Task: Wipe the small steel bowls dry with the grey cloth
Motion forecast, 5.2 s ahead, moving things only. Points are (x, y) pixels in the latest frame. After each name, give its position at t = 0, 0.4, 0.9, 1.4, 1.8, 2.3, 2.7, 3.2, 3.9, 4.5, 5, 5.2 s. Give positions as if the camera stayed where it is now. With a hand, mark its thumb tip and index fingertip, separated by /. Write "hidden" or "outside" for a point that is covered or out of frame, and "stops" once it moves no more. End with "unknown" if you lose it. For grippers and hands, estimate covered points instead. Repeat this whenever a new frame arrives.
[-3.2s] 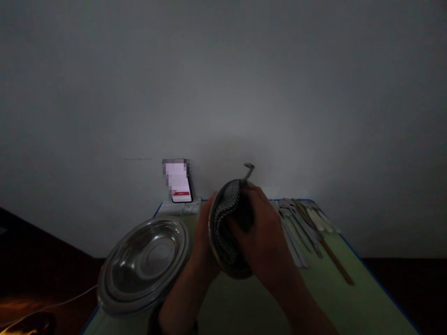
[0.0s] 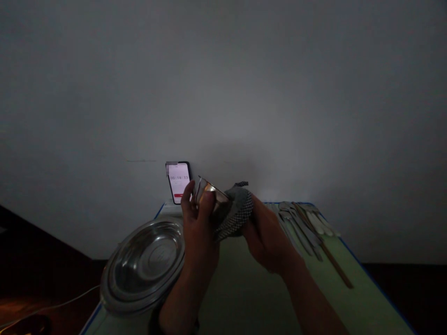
small steel bowl: (215, 205) (225, 198) (219, 211) (224, 234) (229, 210) (222, 234) (234, 227) (231, 225) (236, 215) (231, 229) (231, 240) (232, 236)
grey cloth: (236, 210) (268, 204) (264, 205) (243, 224) (279, 199) (265, 230) (249, 218) (265, 219) (276, 214) (253, 223) (248, 238) (246, 233)
left hand: (208, 191)/(197, 181) (187, 192)/(198, 188) (178, 189)/(185, 217) (224, 214)/(216, 234) (190, 200)/(195, 200) (193, 204)/(185, 239) (233, 210)/(231, 225) (208, 196)/(216, 207) (211, 201)/(213, 204) (209, 197)/(220, 208) (233, 214)/(229, 235) (229, 208)/(226, 227)
right hand: (240, 219)/(231, 213) (261, 204)/(250, 206) (264, 208)/(258, 215) (249, 218)/(243, 226) (277, 198)/(265, 203) (266, 223)/(254, 231) (248, 216)/(241, 224) (263, 202)/(248, 216) (275, 200)/(259, 206) (253, 209)/(243, 221) (247, 223)/(240, 236) (244, 221)/(241, 233)

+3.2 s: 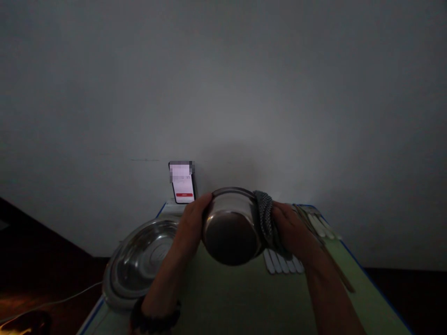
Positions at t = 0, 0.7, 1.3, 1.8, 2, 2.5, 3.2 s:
small steel bowl: (233, 225) (238, 216) (233, 229) (233, 240) (234, 236) (227, 231) (232, 223)
grey cloth: (267, 221) (278, 215) (255, 224) (250, 239) (248, 234) (254, 227) (273, 219)
left hand: (210, 196)/(218, 207) (213, 201)/(215, 204) (212, 197)/(222, 208) (236, 215)/(231, 235) (231, 209)/(228, 228) (212, 201)/(208, 224) (205, 193)/(204, 217)
right hand: (265, 203)/(250, 217) (277, 201)/(261, 207) (255, 210)/(245, 221) (249, 224)/(242, 236) (246, 221)/(243, 233) (255, 214)/(243, 228) (269, 206)/(251, 208)

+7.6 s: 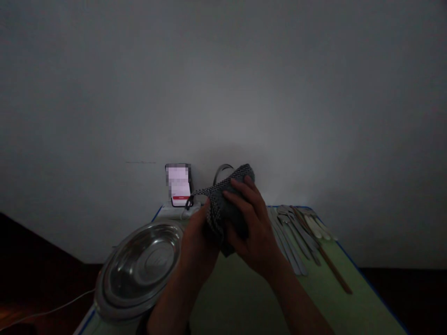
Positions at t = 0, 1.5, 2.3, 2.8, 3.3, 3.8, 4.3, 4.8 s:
small steel bowl: (225, 200) (236, 189) (245, 203) (227, 202) (223, 204) (222, 210) (223, 217) (218, 194)
grey cloth: (228, 203) (248, 198) (270, 199) (232, 208) (242, 208) (235, 213) (230, 214) (233, 208)
left hand: (222, 204)/(228, 214) (223, 208)/(231, 200) (223, 210)/(233, 207) (209, 193)/(218, 193) (210, 198)/(216, 200) (210, 199)/(214, 220) (217, 198)/(215, 217) (195, 194)/(211, 188)
right hand: (229, 220)/(226, 193) (235, 218)/(261, 184) (274, 203)/(270, 179) (231, 222)/(232, 194) (243, 213)/(241, 189) (238, 219)/(238, 190) (228, 229)/(229, 199) (231, 220)/(252, 186)

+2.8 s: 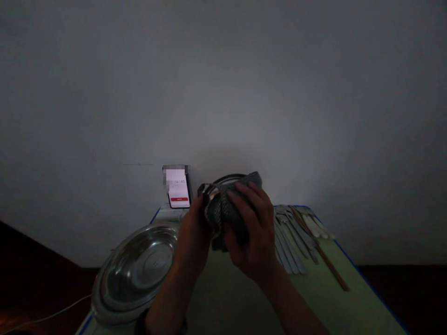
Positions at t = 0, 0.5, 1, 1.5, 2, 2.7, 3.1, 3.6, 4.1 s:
small steel bowl: (225, 203) (221, 205) (220, 211) (220, 219) (216, 195) (217, 212) (220, 213) (224, 190) (233, 213)
grey cloth: (229, 209) (239, 209) (232, 214) (227, 216) (231, 209) (231, 215) (236, 214) (235, 202) (240, 208)
left hand: (206, 194)/(216, 194) (208, 199)/(214, 201) (207, 201)/(212, 221) (214, 200)/(212, 219) (193, 195)/(209, 189) (205, 194)/(215, 194) (206, 194)/(216, 194) (205, 196)/(222, 193) (224, 209)/(230, 217)
right hand: (228, 223)/(229, 195) (241, 214)/(238, 190) (235, 220)/(235, 191) (225, 230)/(226, 201) (229, 221)/(249, 187) (233, 225)/(235, 190) (239, 218)/(236, 192) (222, 217)/(243, 188) (235, 217)/(244, 191)

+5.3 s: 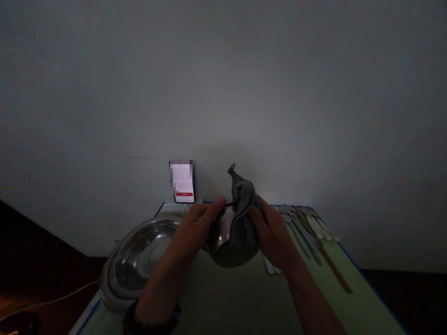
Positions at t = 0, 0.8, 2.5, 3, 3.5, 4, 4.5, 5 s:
small steel bowl: (228, 233) (235, 217) (234, 217) (225, 210) (226, 216) (233, 237) (238, 215) (229, 221)
grey cloth: (244, 212) (263, 196) (264, 196) (257, 205) (259, 203) (253, 200) (268, 195) (259, 200)
left hand: (225, 200)/(226, 220) (210, 193)/(213, 203) (204, 195)/(204, 198) (196, 188)/(202, 193) (200, 188)/(204, 196) (213, 196)/(213, 208) (204, 199)/(205, 206) (203, 190)/(207, 202)
right hand: (248, 204)/(237, 200) (264, 192)/(252, 198) (263, 192)/(252, 196) (257, 197)/(245, 196) (259, 198)/(247, 198) (256, 197)/(249, 198) (266, 190)/(253, 194) (260, 192)/(246, 194)

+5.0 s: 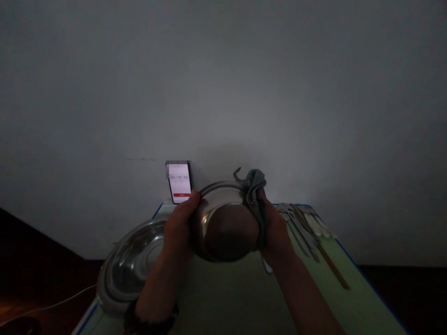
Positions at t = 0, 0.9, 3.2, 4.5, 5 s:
small steel bowl: (226, 221) (231, 216) (205, 209) (201, 200) (252, 228)
grey cloth: (256, 199) (263, 203) (219, 217) (228, 204) (226, 222)
left hand: (200, 191)/(204, 202) (198, 189)/(206, 202) (189, 193)/(198, 193) (176, 188)/(190, 184) (272, 252)/(260, 262)
right hand: (257, 192)/(244, 193) (260, 193)/(246, 197) (218, 229)/(231, 194) (232, 209)/(227, 197) (264, 209)/(251, 207)

